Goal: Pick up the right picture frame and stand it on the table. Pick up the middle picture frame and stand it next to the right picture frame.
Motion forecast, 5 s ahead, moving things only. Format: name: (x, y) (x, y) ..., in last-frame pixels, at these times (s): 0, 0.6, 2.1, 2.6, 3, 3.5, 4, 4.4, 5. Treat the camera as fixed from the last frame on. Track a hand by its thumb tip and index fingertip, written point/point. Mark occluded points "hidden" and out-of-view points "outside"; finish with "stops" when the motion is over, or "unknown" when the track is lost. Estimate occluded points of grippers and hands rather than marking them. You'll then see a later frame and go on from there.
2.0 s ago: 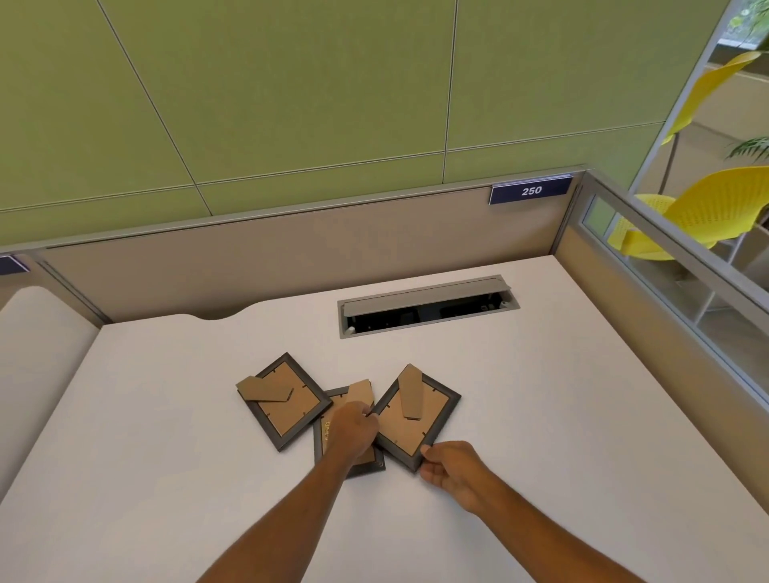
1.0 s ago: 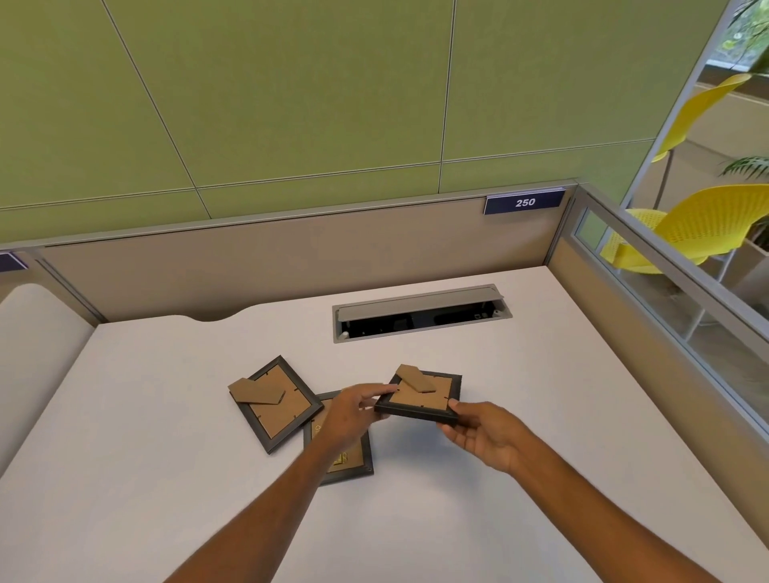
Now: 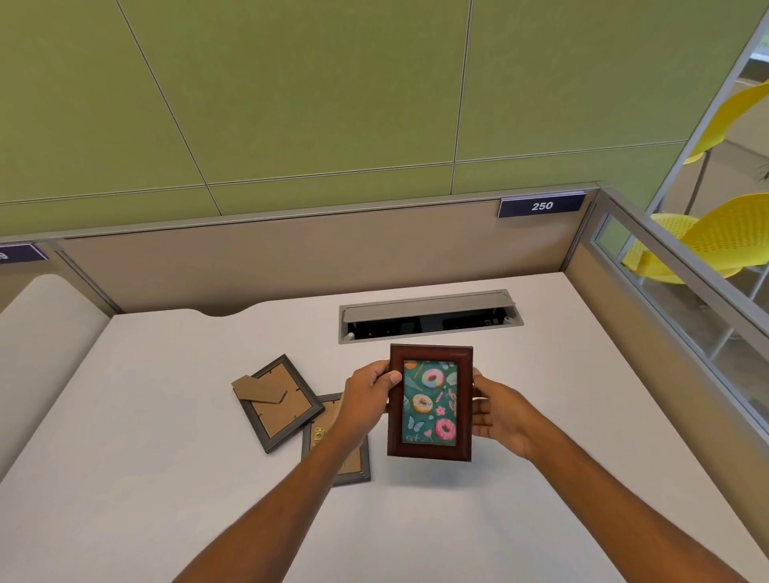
brown picture frame with donut print: (430, 403) (461, 399) (483, 370) stops
left hand: (392, 372)/(401, 371) (424, 370)/(435, 366) (446, 355)/(451, 350) (401, 397)/(407, 399) (351, 426)/(368, 430) (247, 438)/(253, 438) (244, 441)/(241, 437) (253, 437)/(244, 433) (250, 415)/(253, 415)
right hand: (472, 372)/(455, 396) (503, 366)/(472, 381) (527, 350)/(499, 365) (534, 401)/(516, 414) (455, 412)/(442, 429) (348, 399)/(346, 409) (298, 392)/(308, 406) (302, 392)/(311, 407) (309, 405)/(314, 390)

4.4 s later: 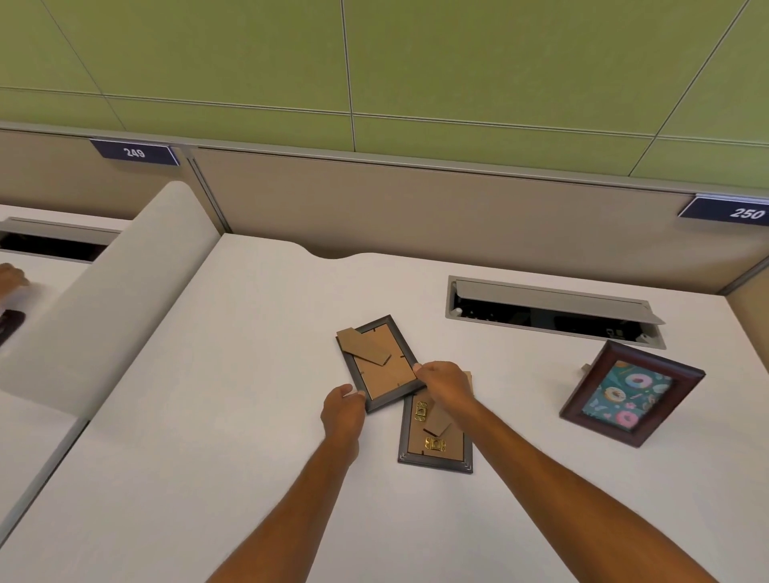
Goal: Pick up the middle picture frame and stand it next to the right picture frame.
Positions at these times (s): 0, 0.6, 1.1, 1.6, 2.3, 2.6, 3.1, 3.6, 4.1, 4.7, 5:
brown picture frame with birthday print: (382, 363) (382, 358) (400, 357) (413, 357) (478, 381) (504, 383) (537, 380) (537, 364) (543, 364) stops
left hand: (358, 395)/(345, 387) (360, 373)/(360, 373) (364, 371)/(367, 372) (369, 339)/(377, 353) (433, 336)/(456, 366) (468, 324)/(489, 354) (514, 320)/(527, 347) (524, 308)/(531, 332) (527, 311)/(533, 335) (527, 309)/(523, 330) (481, 326)/(473, 338)
right hand: (418, 365)/(420, 381) (423, 380)/(425, 364) (443, 372)/(430, 351) (453, 350)/(444, 334) (520, 346)/(518, 327) (550, 354)/(551, 334) (581, 372)/(581, 354) (564, 421)/(570, 395) (562, 432)/(559, 418) (563, 429)/(561, 415) (556, 438)/(555, 420)

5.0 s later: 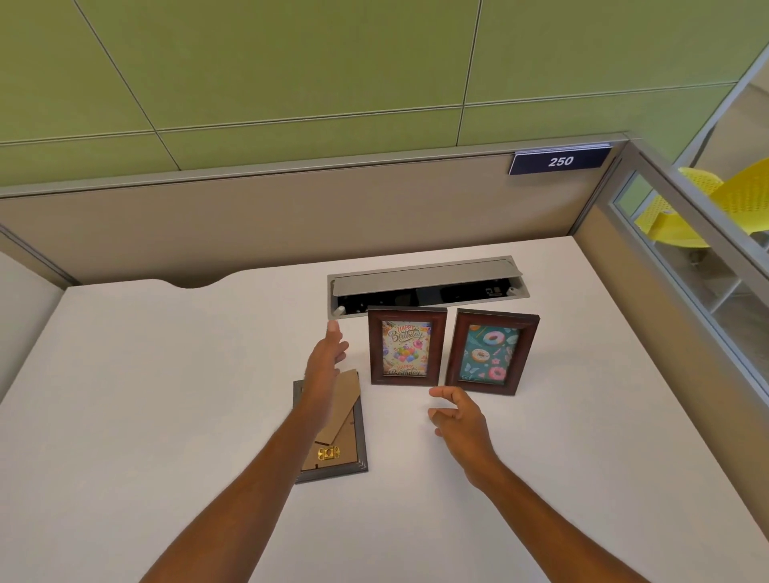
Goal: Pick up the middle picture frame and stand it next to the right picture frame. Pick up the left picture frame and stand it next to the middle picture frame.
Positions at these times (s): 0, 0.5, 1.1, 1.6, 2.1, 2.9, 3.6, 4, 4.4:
black picture frame with flower print: (332, 428) (332, 428) (329, 427) (326, 416) (313, 401) (308, 381) stops
left hand: (332, 327)/(341, 337) (275, 427)/(289, 447) (271, 434)/(286, 460) (267, 450)/(276, 437) (266, 433)/(273, 404) (262, 389)/(267, 376) (258, 381)/(267, 376) (261, 376)/(273, 374) (244, 346)/(280, 354)
right hand: (433, 412)/(430, 395) (371, 455)/(378, 432) (354, 461)/(368, 437) (347, 439)/(355, 430) (332, 412)/(333, 413) (350, 368)/(343, 379) (346, 362)/(332, 375) (337, 354)/(325, 370) (331, 351)/(326, 367)

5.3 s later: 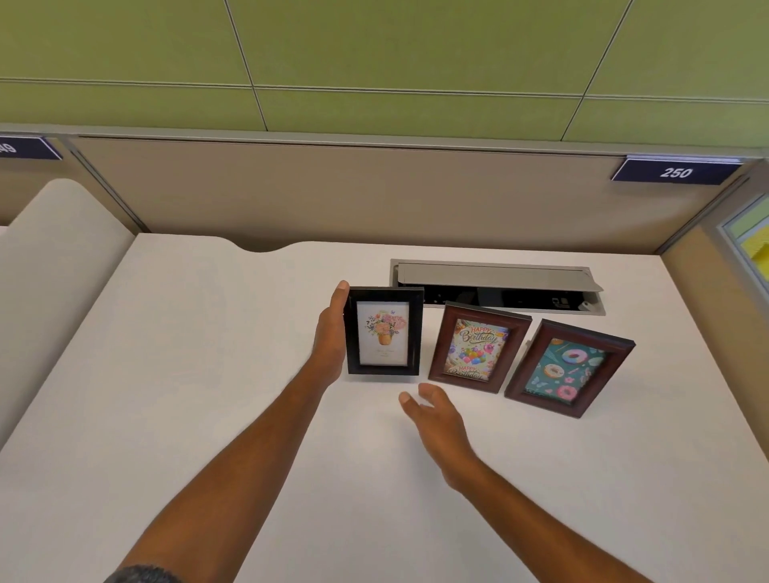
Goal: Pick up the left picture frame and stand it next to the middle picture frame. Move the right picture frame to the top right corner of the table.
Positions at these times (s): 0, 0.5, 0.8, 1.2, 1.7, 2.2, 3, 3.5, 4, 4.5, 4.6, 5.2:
brown picture frame with donut print: (566, 369) (566, 369) (566, 369) (566, 369) (566, 369) (566, 369) (566, 369) (565, 371) (571, 374) (577, 374) (577, 375) (602, 363)
left hand: (343, 288)/(373, 297) (359, 289)/(384, 301) (357, 291)/(382, 303) (352, 296)/(377, 305) (341, 320)/(342, 324) (387, 389)/(386, 394) (534, 408)/(528, 384) (549, 398)/(526, 362) (556, 394)/(525, 359) (563, 393)/(536, 360) (562, 394)/(537, 359) (578, 388)/(560, 346)
right hand: (404, 393)/(417, 384) (412, 405)/(421, 396) (413, 406)/(422, 396) (412, 406)/(422, 396) (425, 412)/(434, 405) (487, 402)/(486, 405) (633, 411)/(620, 417) (656, 356)/(619, 361) (643, 348)/(618, 363) (655, 344)/(603, 367) (654, 341)/(596, 360) (680, 332)/(616, 340)

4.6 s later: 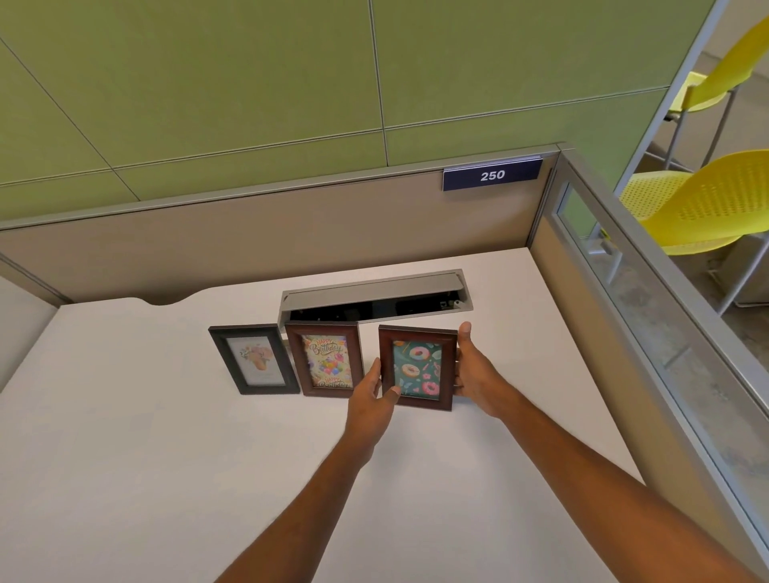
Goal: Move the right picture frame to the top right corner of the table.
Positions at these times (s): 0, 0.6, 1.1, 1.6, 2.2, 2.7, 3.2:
brown picture frame with donut print: (417, 368) (433, 353) (494, 299) (517, 253) (518, 245) stops
left hand: (396, 387)/(381, 360) (414, 379)/(401, 344) (473, 319)/(460, 285) (485, 267)/(489, 242) (484, 262)/(491, 238) (487, 260)/(477, 239) (473, 285)/(478, 270)
right hand: (465, 326)/(434, 352) (480, 313)/(444, 330) (556, 256)/(503, 277) (575, 217)/(530, 231) (570, 212)/(530, 226) (571, 219)/(537, 238) (537, 273)/(534, 289)

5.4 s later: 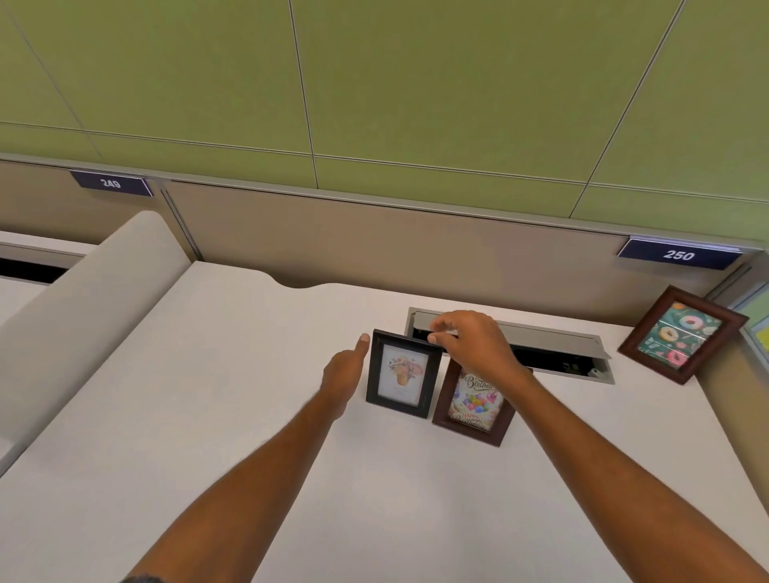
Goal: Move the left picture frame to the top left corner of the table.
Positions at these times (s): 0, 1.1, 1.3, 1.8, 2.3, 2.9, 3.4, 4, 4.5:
black picture frame with flower print: (402, 374) (393, 371) (376, 370) (308, 345) (239, 322) (198, 267) (182, 258) stops
left hand: (364, 335)/(366, 360) (358, 317)/(380, 348) (337, 319)/(361, 350) (253, 302)/(296, 338) (177, 271)/(229, 310) (173, 318)/(162, 307) (193, 333)/(177, 314) stops
right hand: (432, 333)/(432, 329) (414, 341)/(412, 338) (392, 334)/(389, 333) (321, 305)/(316, 329) (246, 263)/(240, 294) (198, 219)/(201, 245) (188, 217)/(185, 239) (192, 219)/(189, 240) (191, 221)/(191, 243)

